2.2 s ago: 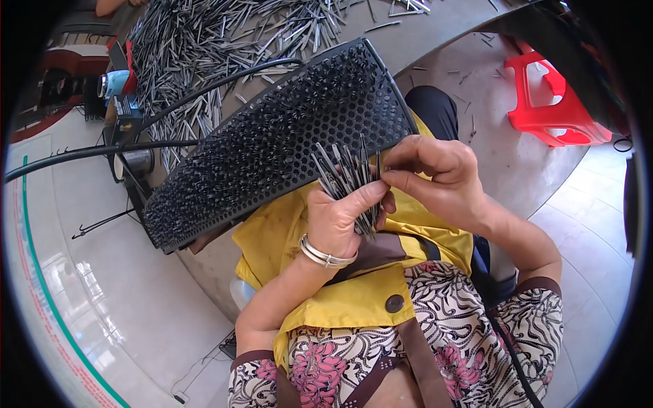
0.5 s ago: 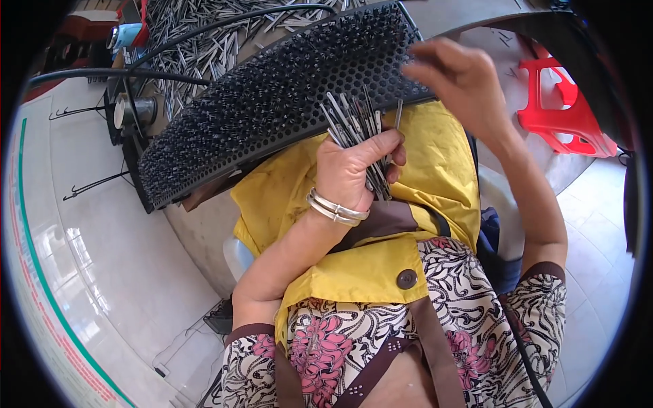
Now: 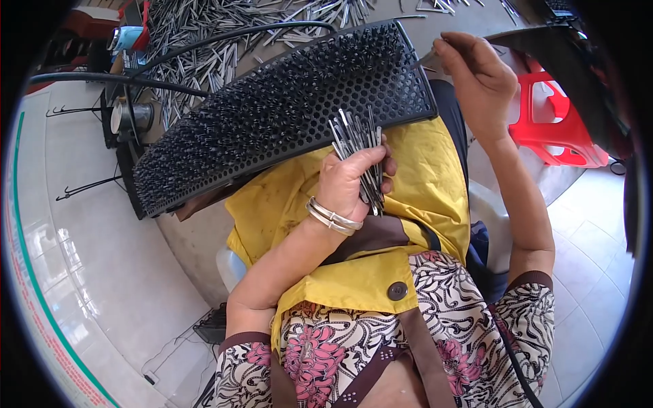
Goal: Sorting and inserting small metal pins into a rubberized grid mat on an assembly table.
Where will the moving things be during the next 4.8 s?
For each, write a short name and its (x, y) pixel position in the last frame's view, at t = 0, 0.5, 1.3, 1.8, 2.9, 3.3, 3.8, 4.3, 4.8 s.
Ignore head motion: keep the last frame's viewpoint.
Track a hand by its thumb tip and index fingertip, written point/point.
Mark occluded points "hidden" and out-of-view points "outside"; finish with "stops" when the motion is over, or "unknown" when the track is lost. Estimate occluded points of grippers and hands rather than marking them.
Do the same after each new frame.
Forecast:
bundle of metal pins: (361, 155) (358, 156) (360, 157) (367, 159) (327, 176) (323, 173) (328, 171) (334, 172) (341, 177)
slim metal pin: hidden (389, 136) (410, 56) hidden hidden hidden hidden hidden hidden
slim metal pin: hidden hidden hidden hidden (359, 145) (351, 139) (341, 75) hidden hidden
left hand: (382, 148)/(382, 143) (387, 151)/(381, 140) (379, 146)/(382, 144) (388, 155)/(391, 156) (350, 169)/(353, 167) (346, 165)/(347, 160) (349, 162)/(354, 164) (354, 166)/(360, 160) (364, 171)/(373, 167)
right hand: (439, 48)/(440, 38) (409, 62)/(400, 50) (422, 50)/(422, 40) (392, 122)/(391, 119) (349, 74)/(337, 65) (349, 98)/(346, 87) (353, 66)/(351, 55) (338, 88)/(324, 80) (339, 135)/(344, 133)

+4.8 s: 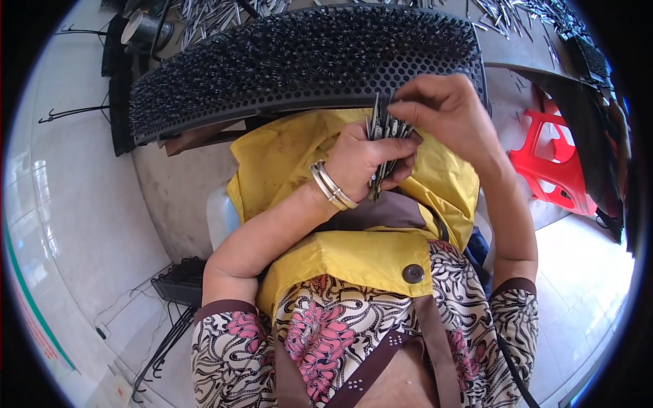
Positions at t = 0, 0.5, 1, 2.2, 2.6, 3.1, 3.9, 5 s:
bundle of metal pins: (384, 141) (385, 140) (386, 137) (381, 129) (388, 137) (382, 133) (379, 126) (369, 206)
slim metal pin: (390, 110) (431, 59) hidden hidden hidden hidden hidden hidden
slim metal pin: hidden hidden hidden (411, 131) (418, 143) (435, 46) hidden hidden
slim metal pin: hidden hidden hidden hidden hidden (410, 132) (435, 67) hidden
left hand: (412, 141)/(418, 140) (408, 142)/(413, 140) (410, 140)/(415, 140) (405, 129)/(409, 127) (415, 141)/(420, 139) (411, 133)/(409, 136) (409, 123)/(407, 129) (387, 188)/(391, 191)
right hand: (400, 98)/(402, 98) (451, 47)/(448, 46) (409, 57)/(409, 51) (432, 114)/(433, 106) (425, 120)/(425, 112) (450, 38)/(455, 32) (451, 51)/(451, 42) (355, 168)/(359, 163)

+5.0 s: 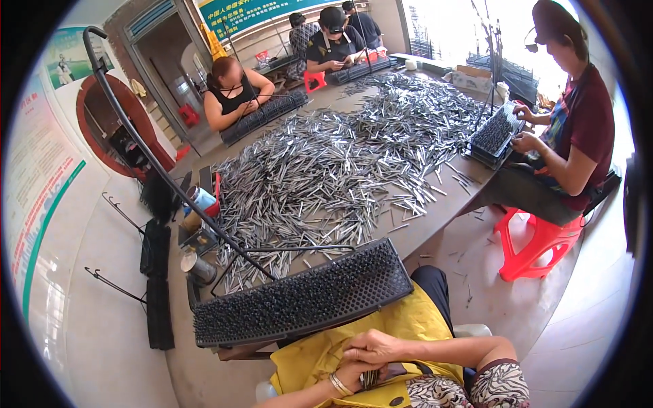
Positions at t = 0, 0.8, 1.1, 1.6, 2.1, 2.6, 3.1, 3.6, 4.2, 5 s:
bundle of metal pins: (369, 377) (359, 358) (354, 355) (361, 353) (355, 341) (357, 343) (353, 346) (348, 344) stops
slim metal pin: hidden hidden hidden hidden hidden (376, 347) (368, 291) hidden hidden hidden
left hand: (378, 362)/(382, 363) (372, 355)/(373, 348) (371, 353)/(368, 346) (375, 349)/(372, 347) (368, 331)/(369, 332) (369, 332)/(371, 331) (363, 337)/(365, 332) (359, 337)/(363, 335) (357, 336)/(359, 336) (356, 334)/(359, 331)
right hand: (346, 355)/(351, 353) (374, 347)/(373, 343) (369, 346)/(369, 346) (379, 354)/(377, 348) (371, 340)/(371, 338) (380, 331)/(379, 328) (377, 281)/(376, 279) (350, 280)/(347, 277) (353, 282)/(348, 279) (358, 317)/(356, 312)

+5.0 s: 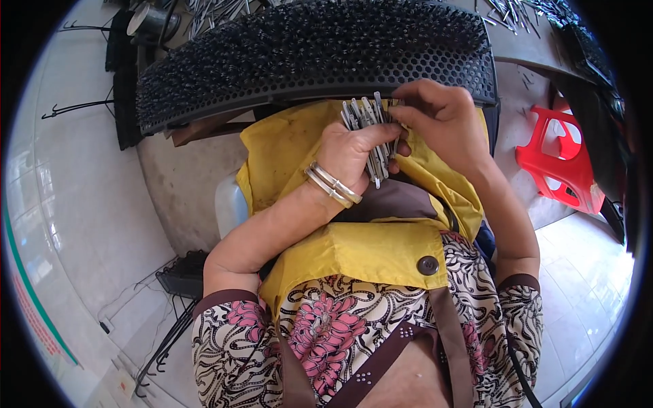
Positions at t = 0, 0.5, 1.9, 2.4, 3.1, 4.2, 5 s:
left hand: (396, 127)/(398, 123) (398, 127)/(399, 123) (395, 127)/(391, 120) (393, 122)/(392, 122) (395, 126)/(387, 115) (395, 123)/(404, 125) (391, 121)/(399, 124)
right hand: (405, 101)/(404, 89) (434, 32)/(440, 23) (405, 50)/(398, 33) (420, 88)/(420, 79) (406, 70)/(405, 56) (396, 96)/(398, 88) (415, 59)/(417, 51)

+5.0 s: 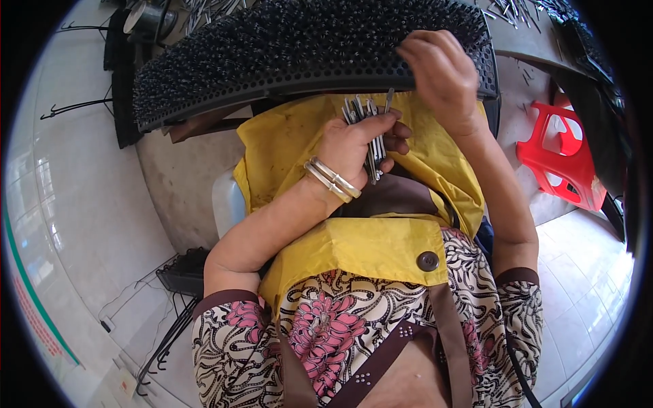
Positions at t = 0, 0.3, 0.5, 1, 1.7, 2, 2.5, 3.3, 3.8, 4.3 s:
bundle of metal pins: (366, 135) (367, 134) (367, 134) (370, 133) (374, 139) (369, 139) (369, 136) (400, 122) (398, 126) (399, 121)
slim metal pin: (389, 101) (389, 107) (401, 92) hidden hidden hidden hidden hidden hidden hidden
slim metal pin: hidden hidden hidden hidden hidden hidden hidden (430, 107) (429, 113) (425, 122)
left hand: (388, 115)/(397, 117) (390, 113)/(399, 115) (393, 113)/(402, 114) (399, 125)/(405, 117) (401, 129)/(405, 131) (393, 124)/(398, 130) (389, 118)/(392, 124) (426, 111)/(427, 117) (424, 117)/(426, 119) (424, 106)/(430, 112)
right hand: (412, 52)/(413, 44) (405, 84)/(408, 71) (414, 78)/(412, 67) (398, 63)/(396, 56) (415, 108)/(413, 107) (425, 100)/(422, 96) (416, 57)/(410, 44) (476, 40)/(475, 40) (428, 34)/(435, 28) (436, 99)/(438, 94)

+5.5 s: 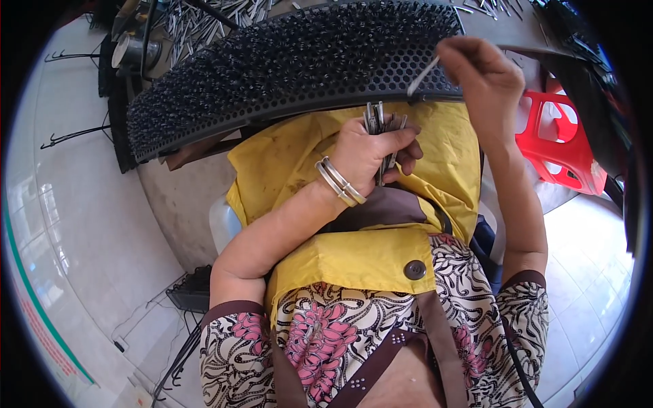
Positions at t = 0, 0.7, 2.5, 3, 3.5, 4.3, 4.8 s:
bundle of metal pins: (382, 140) (376, 131) (399, 137) (379, 129) (379, 124) (376, 136) (372, 134)
slim metal pin: hidden hidden (399, 118) (426, 117) (406, 119) hidden hidden
small bunch of metal pins: hidden hidden hidden hidden hidden (406, 145) (446, 93)
left hand: (412, 132)/(415, 133) (402, 113)/(412, 116) (417, 158)/(421, 158) (401, 125)/(415, 126) (402, 124)/(415, 122) (391, 131)/(406, 132) (397, 139)/(402, 146)
right hand: (436, 58)/(436, 53) (414, 46)/(401, 31) (405, 86)/(399, 78) (438, 82)/(435, 75) (421, 121)/(427, 104) (419, 174)/(413, 150) (467, 88)/(458, 81)

